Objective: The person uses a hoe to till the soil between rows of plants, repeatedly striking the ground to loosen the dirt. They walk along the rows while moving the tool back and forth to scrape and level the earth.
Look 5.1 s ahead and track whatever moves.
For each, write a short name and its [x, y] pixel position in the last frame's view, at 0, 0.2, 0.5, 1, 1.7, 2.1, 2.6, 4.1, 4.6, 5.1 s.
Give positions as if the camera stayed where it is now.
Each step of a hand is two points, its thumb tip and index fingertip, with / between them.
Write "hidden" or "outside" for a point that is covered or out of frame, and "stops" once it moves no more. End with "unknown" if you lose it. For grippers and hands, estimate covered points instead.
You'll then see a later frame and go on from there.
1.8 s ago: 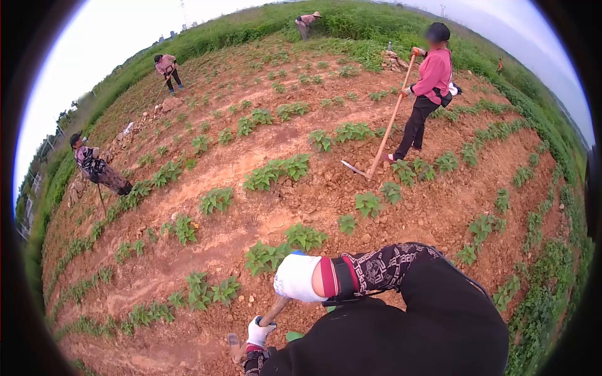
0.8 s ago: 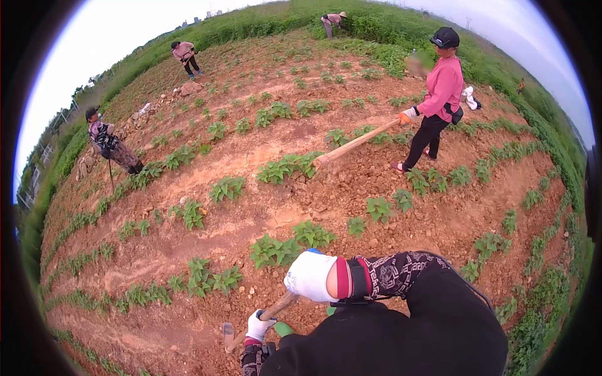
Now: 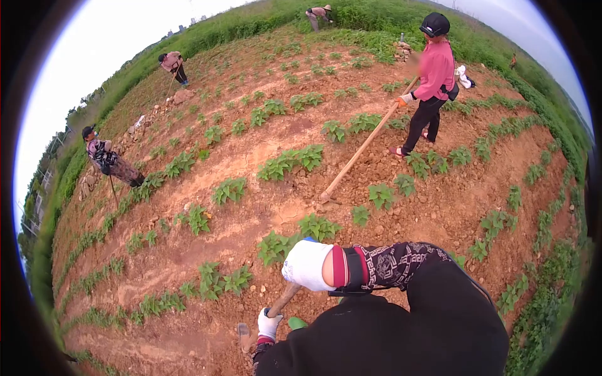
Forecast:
long wooden-handled hoe with flat metal blade: [277, 306] [273, 311] [275, 311] [278, 307] [278, 307] [278, 306] [275, 304] [279, 301] [294, 301] [291, 301]
left hand: [281, 315]/[273, 311] [270, 322]/[263, 317] [260, 314]/[271, 313] [266, 308]/[269, 310] [268, 309]/[270, 310] [267, 308]/[270, 310] [266, 307]/[269, 310] [270, 303]/[275, 307] [272, 320]/[284, 320] [268, 319]/[277, 314]
right hand: [311, 277]/[305, 276] [311, 279]/[307, 277] [308, 281]/[303, 280] [290, 304]/[302, 279] [301, 293]/[307, 280] [304, 291]/[302, 280] [306, 275]/[300, 274] [314, 268]/[308, 267] [346, 262]/[338, 258] [340, 260]/[334, 253]

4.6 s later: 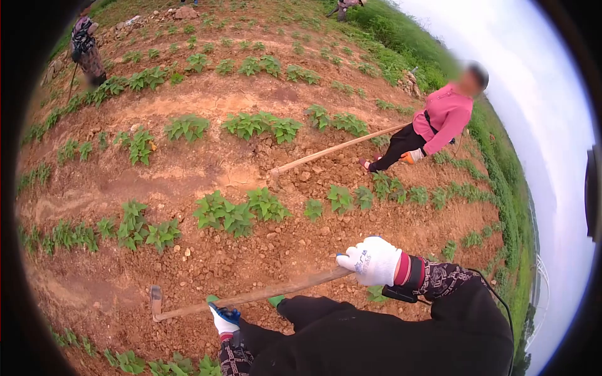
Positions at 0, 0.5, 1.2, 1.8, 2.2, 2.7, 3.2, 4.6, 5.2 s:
long wooden-handled hoe with flat metal blade: [256, 295] [248, 293] [247, 296] [214, 321] [158, 335] [199, 336] [163, 342] [163, 310] [239, 322]
left hand: [208, 304]/[222, 308] [200, 300]/[210, 295] [200, 301]/[206, 295] [205, 314]/[209, 318] [134, 329]/[141, 334] [189, 328]/[195, 334] [149, 335]/[154, 341] [146, 305]/[152, 311] [235, 311]/[241, 317]
right hand: [359, 271]/[351, 264] [355, 267]/[348, 257] [358, 269]/[352, 260] [350, 287]/[347, 281] [262, 313]/[261, 307] [311, 310]/[309, 301] [270, 309]/[269, 304] [273, 294]/[255, 282] [375, 271]/[369, 267]

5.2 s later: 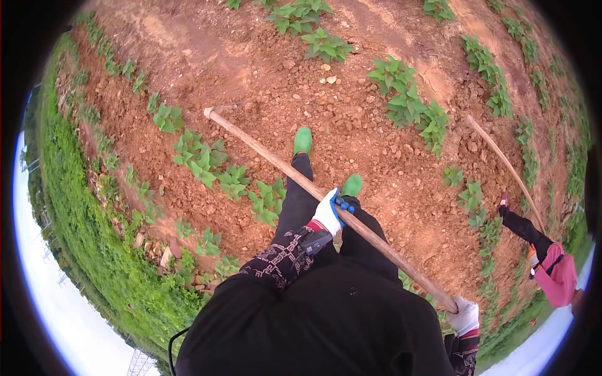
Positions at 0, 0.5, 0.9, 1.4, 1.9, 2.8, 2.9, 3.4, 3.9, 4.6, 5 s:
long wooden-handled hoe with flat metal blade: [329, 204] [310, 206] [323, 198] [308, 180] [288, 152] [297, 145] [306, 143] [345, 142] [351, 129] [351, 101] [345, 99]
left hand: [336, 188]/[335, 200] [302, 184]/[302, 196] [319, 180]/[318, 189] [287, 150]/[289, 160] [271, 131]/[272, 136] [265, 123]/[265, 126] [265, 120]/[266, 123] [267, 110]/[267, 114] [266, 103]/[265, 107] [270, 93]/[270, 97] [272, 94]/[273, 98]
right hand: [451, 308]/[454, 302] [424, 283]/[427, 275] [430, 293]/[434, 289] [445, 292]/[450, 289] [477, 281]/[481, 276] [502, 270]/[507, 261] [505, 261]/[511, 249] [528, 212]/[527, 211] [537, 179]/[536, 183] [537, 137]/[536, 135] [539, 147]/[538, 136]

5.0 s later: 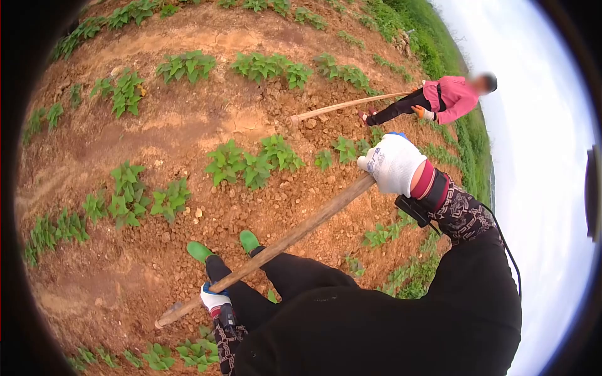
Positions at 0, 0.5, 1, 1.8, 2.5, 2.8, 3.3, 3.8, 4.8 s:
long wooden-handled hoe with flat metal blade: [263, 258] [275, 254] [281, 247] [269, 246] [237, 243] [234, 246] [234, 251] [240, 248] [225, 250]
left hand: [204, 283]/[208, 283] [207, 282]/[210, 282] [207, 280]/[210, 280] [202, 274]/[206, 275] [194, 269]/[197, 271] [194, 268]/[197, 269] [192, 264]/[194, 266] [192, 263]/[194, 265] [196, 257]/[198, 258]
right hand: [383, 176]/[378, 171] [382, 177]/[380, 175] [382, 178]/[381, 176] [380, 173]/[375, 170] [358, 151]/[351, 147] [353, 149]/[348, 146] [361, 163]/[353, 160] [362, 163]/[356, 162] [362, 160]/[353, 157]

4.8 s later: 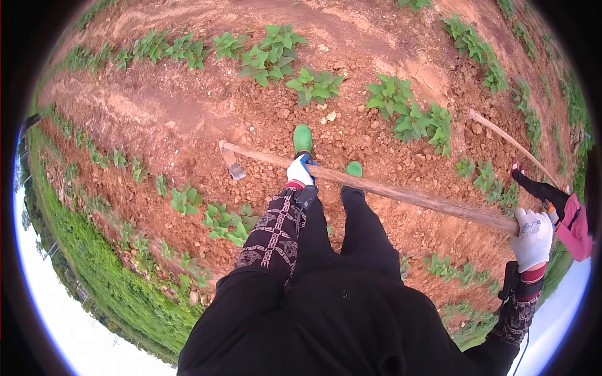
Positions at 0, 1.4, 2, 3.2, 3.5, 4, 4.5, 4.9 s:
long wooden-handled hoe with flat metal blade: [348, 180] [274, 134] [235, 131] [238, 128] [305, 130] [339, 140] [238, 143] [306, 130]
left hand: [305, 155]/[307, 158] [263, 111]/[262, 121] [223, 111]/[220, 120] [211, 102]/[210, 116] [274, 105]/[274, 116] [317, 117]/[315, 128] [201, 122]/[202, 131] [264, 116]/[264, 123]
right hand: [522, 230]/[521, 221] [415, 243]/[420, 237] [389, 211]/[393, 204] [379, 198]/[382, 192] [425, 224]/[429, 215] [464, 236]/[469, 228] [379, 196]/[380, 190] [444, 203]/[446, 192]

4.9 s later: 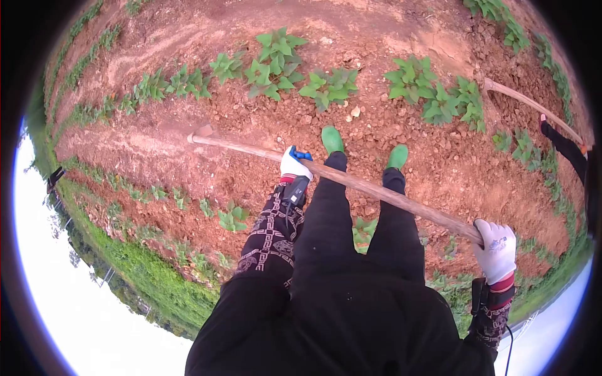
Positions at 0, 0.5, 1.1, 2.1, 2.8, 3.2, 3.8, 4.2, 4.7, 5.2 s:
long wooden-handled hoe with flat metal blade: [327, 172] [297, 177] [293, 188] [277, 215] [367, 194] [312, 203] [385, 205] [329, 201] [369, 190] [352, 190]
left hand: [284, 148]/[286, 156] [275, 157]/[274, 168] [258, 157]/[258, 166] [237, 188]/[240, 198] [342, 167]/[344, 175] [271, 173]/[275, 186] [361, 177]/[363, 189] [295, 173]/[298, 185] [352, 165]/[354, 175] [333, 165]/[334, 176]
right hand: [470, 238]/[473, 229] [475, 221]/[476, 213] [452, 260]/[456, 252] [429, 241]/[430, 234] [492, 256]/[495, 250] [448, 239]/[450, 233] [497, 270]/[500, 266] [464, 243]/[466, 238] [480, 270]/[484, 263] [469, 256]/[475, 249]

